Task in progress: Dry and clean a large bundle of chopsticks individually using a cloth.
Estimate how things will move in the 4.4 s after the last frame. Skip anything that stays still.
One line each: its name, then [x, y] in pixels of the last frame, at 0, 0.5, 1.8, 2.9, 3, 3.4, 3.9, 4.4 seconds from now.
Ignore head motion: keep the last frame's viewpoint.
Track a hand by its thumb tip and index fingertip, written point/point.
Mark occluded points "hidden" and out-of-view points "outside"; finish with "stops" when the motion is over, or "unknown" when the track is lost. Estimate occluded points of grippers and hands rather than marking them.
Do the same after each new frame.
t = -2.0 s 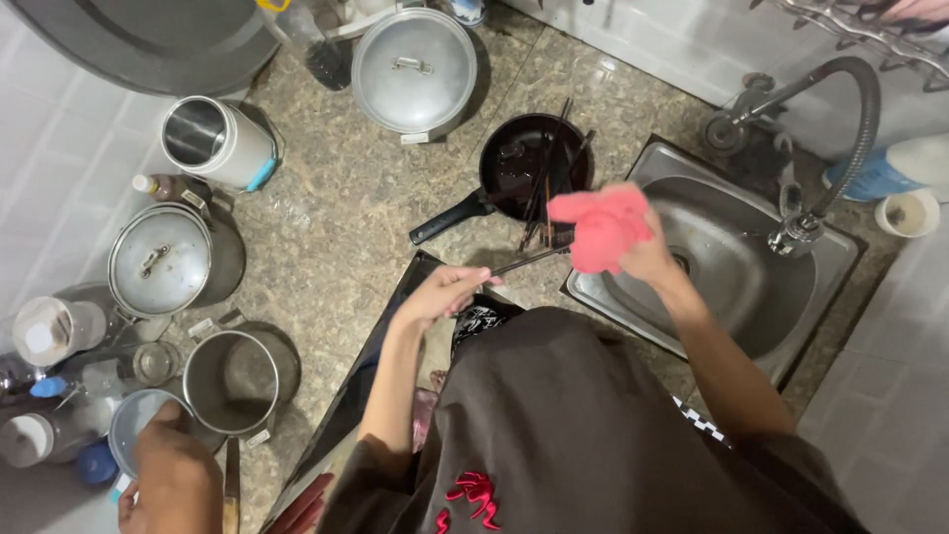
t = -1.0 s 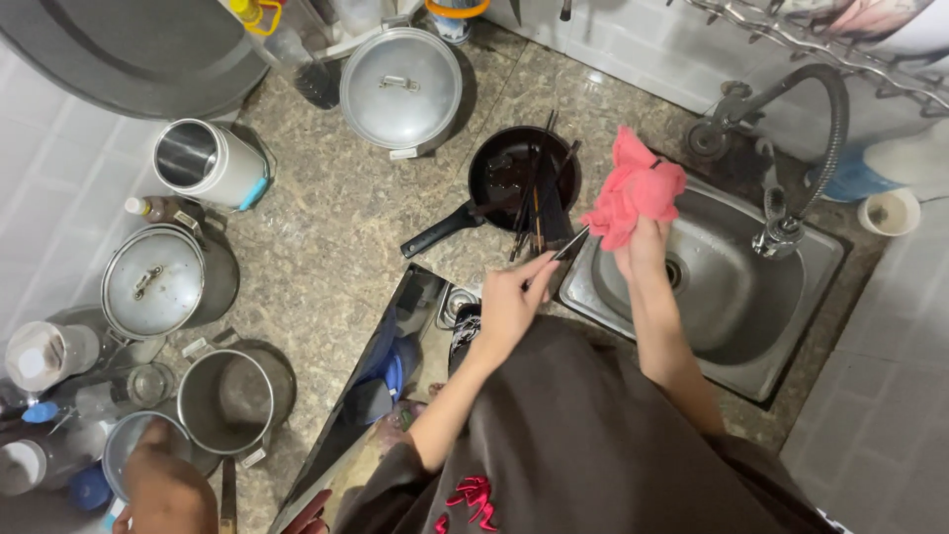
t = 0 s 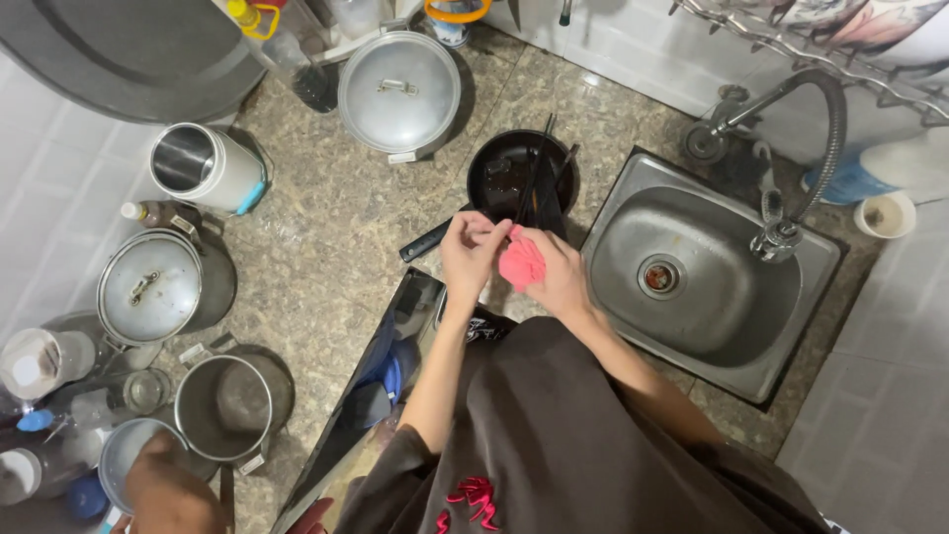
pink cloth: [520, 261] [528, 263] [586, 227] [562, 270] [562, 271] [546, 287] [543, 278] [571, 242]
black chopstick: [522, 255] [521, 269] [489, 222] [496, 222] [498, 224] [510, 212] [504, 237] [536, 193]
left hand: [503, 221]/[486, 226] [491, 218]/[487, 213] [430, 219]/[422, 224] [509, 229]/[520, 226] [509, 231]/[520, 229] [531, 256]/[534, 247] [509, 244]/[518, 234] [516, 248]/[520, 234]
right hand: [522, 276]/[520, 230] [522, 267]/[520, 242] [588, 231]/[596, 198] [558, 255]/[541, 267] [557, 255]/[538, 270] [531, 280]/[525, 272] [538, 281]/[541, 248] [571, 244]/[579, 216]

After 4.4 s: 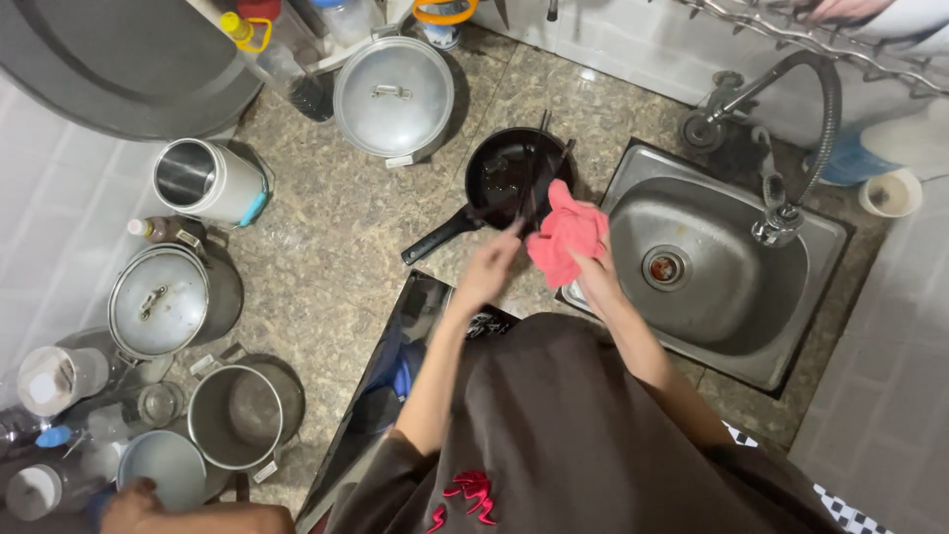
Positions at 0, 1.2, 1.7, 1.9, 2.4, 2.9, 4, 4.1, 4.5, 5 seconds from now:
pink cloth: [568, 237] [628, 194] [600, 233] [581, 245] [558, 268] [585, 249] [672, 174] [639, 182] [555, 207] [554, 193]
black chopstick: [531, 190] [553, 224] [500, 245] [506, 251] [492, 273] [502, 265] [496, 196] [517, 199] [546, 206] [544, 221]
left hand: [513, 246]/[517, 232] [518, 243]/[519, 235] [457, 259]/[464, 251] [463, 265]/[469, 257] [450, 287]/[456, 284] [466, 285]/[476, 282] [467, 253]/[484, 257] [485, 254]/[502, 260] [528, 253]/[539, 265] [540, 269]/[554, 263]
right hand: [567, 239]/[574, 210] [642, 180]/[637, 169] [616, 229]/[608, 214] [579, 243]/[576, 221] [577, 279]/[549, 261] [582, 227]/[543, 249] [690, 164]/[642, 148] [648, 180]/[623, 164] [545, 230]/[573, 182] [553, 198]/[552, 173]

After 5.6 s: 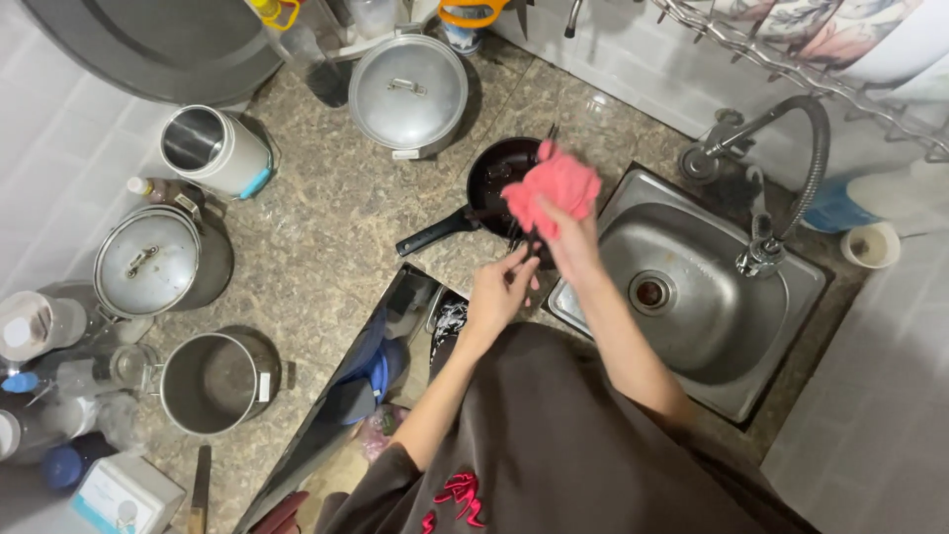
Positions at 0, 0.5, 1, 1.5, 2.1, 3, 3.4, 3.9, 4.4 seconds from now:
pink cloth: [553, 190] [470, 228] [389, 250] [476, 177] [484, 170] [490, 253] [474, 233] [396, 181] [340, 212]
black chopstick: [538, 220] [454, 215] [346, 234] [423, 229] [450, 224] [424, 257] [398, 252] [346, 247] [311, 266]
left hand: [535, 265]/[538, 247] [442, 201]/[437, 199] [313, 216]/[314, 204] [358, 261]/[354, 259] [432, 260]/[456, 252] [382, 280]/[391, 273] [365, 288]/[380, 280] [325, 284]/[343, 275] [288, 298]/[305, 288]
right hand: [547, 195]/[565, 164] [484, 252]/[477, 207] [398, 270]/[383, 224] [464, 186]/[469, 171] [493, 197]/[516, 161] [480, 238]/[473, 236] [468, 206]/[466, 223] [405, 172]/[397, 161] [340, 218]/[342, 190]

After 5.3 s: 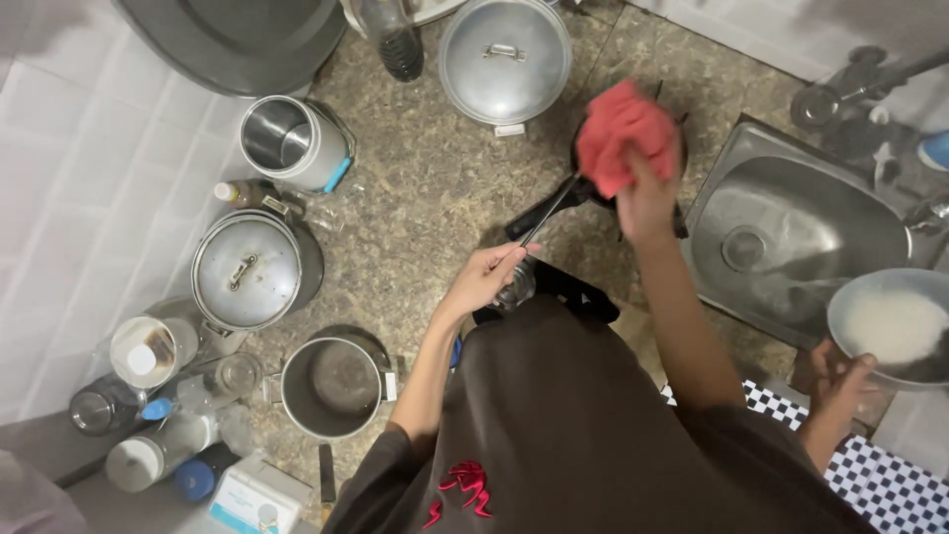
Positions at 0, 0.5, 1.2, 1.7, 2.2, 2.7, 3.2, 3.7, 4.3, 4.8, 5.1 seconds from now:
pink cloth: [624, 136] [559, 150] [574, 121] [633, 77] [585, 173] [581, 198] [567, 219] [639, 189] [575, 186] [576, 187] [615, 183]
black chopstick: [549, 212] [535, 204] [530, 180] [592, 179] [584, 153] [561, 186] [529, 201] [544, 167] [562, 123] [545, 152] outside
left hand: [520, 252]/[537, 247] [524, 235]/[540, 227] [521, 224]/[542, 230] [567, 226]/[585, 228] [570, 211]/[577, 225] [551, 197]/[544, 188] [482, 172]/[479, 165] [443, 193]/[447, 189] [554, 226]/[552, 231] [546, 151]/[543, 152] outside
right hand: [628, 150]/[652, 111] [560, 162]/[573, 138] [592, 119]/[571, 95] [631, 84]/[614, 68] [595, 174]/[586, 144] [574, 214]/[581, 181] [575, 232]/[577, 196] [636, 197]/[646, 152] [560, 202]/[566, 155] [578, 215]/[579, 179] [605, 192]/[619, 158]

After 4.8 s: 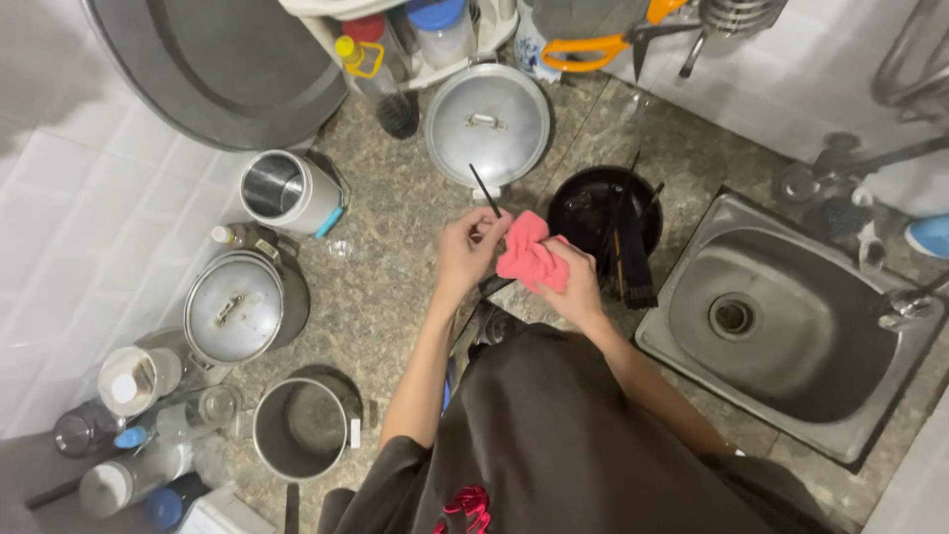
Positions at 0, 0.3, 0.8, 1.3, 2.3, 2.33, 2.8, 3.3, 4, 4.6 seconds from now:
pink cloth: [532, 254] [579, 249] [599, 262] [621, 270] [567, 259] [569, 263] [628, 294] [742, 364] [726, 340] [573, 265]
black chopstick: [503, 220] [463, 98] outside hidden hidden hidden hidden hidden hidden hidden
black chopstick: hidden hidden hidden hidden hidden hidden hidden [616, 223] [589, 210] [566, 257]
left hand: [502, 219]/[501, 220] [461, 92]/[454, 65] outside [551, 9]/[534, 57] [548, 270]/[544, 262] [551, 274]/[551, 269] [581, 296]/[582, 290] [617, 240]/[603, 231] [591, 215]/[586, 217] [550, 283]/[551, 273]
right hand: [534, 280]/[534, 247] [569, 258]/[584, 225] [595, 269]/[608, 230] [627, 266]/[623, 235] [584, 273]/[599, 239] [581, 276]/[601, 241] [609, 306]/[627, 275] [718, 352]/[746, 342] [698, 332]/[736, 318] [564, 266]/[559, 247]

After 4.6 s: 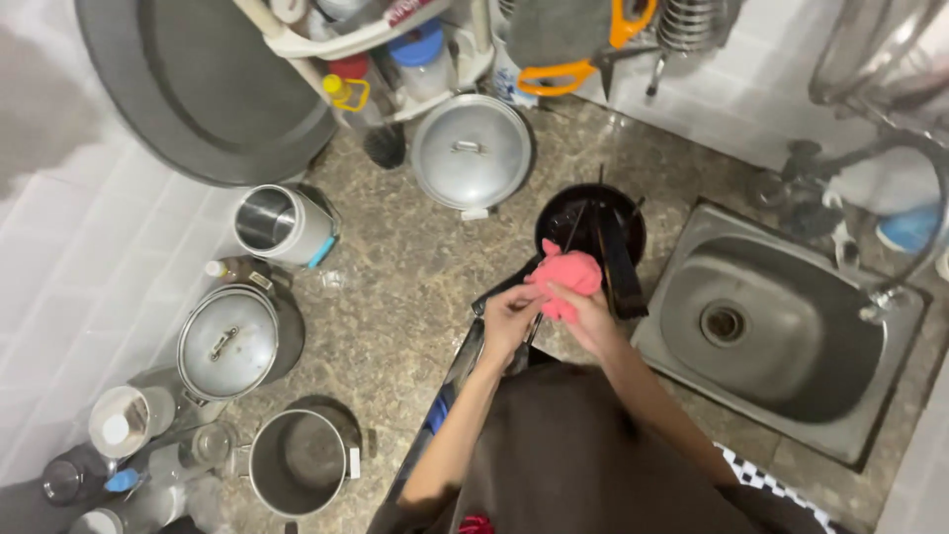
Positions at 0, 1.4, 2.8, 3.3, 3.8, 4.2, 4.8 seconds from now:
pink cloth: [565, 279] [500, 299] [438, 313] [558, 219] [567, 251] [588, 271] [548, 298]
black chopstick: [558, 271] [427, 334] [459, 270] [508, 302] [553, 288] [586, 268] [534, 295]
left hand: [544, 298]/[544, 289] [384, 349]/[391, 342] [429, 323]/[442, 340] [483, 329]/[508, 339] [525, 325]/[540, 345] [546, 323]/[562, 342] [523, 272]/[522, 258]
right hand: [557, 280]/[550, 262] [495, 280]/[484, 286] [434, 340]/[452, 295] [537, 224]/[542, 194] [591, 246]/[548, 226] [604, 277]/[565, 241] [538, 313]/[540, 280]

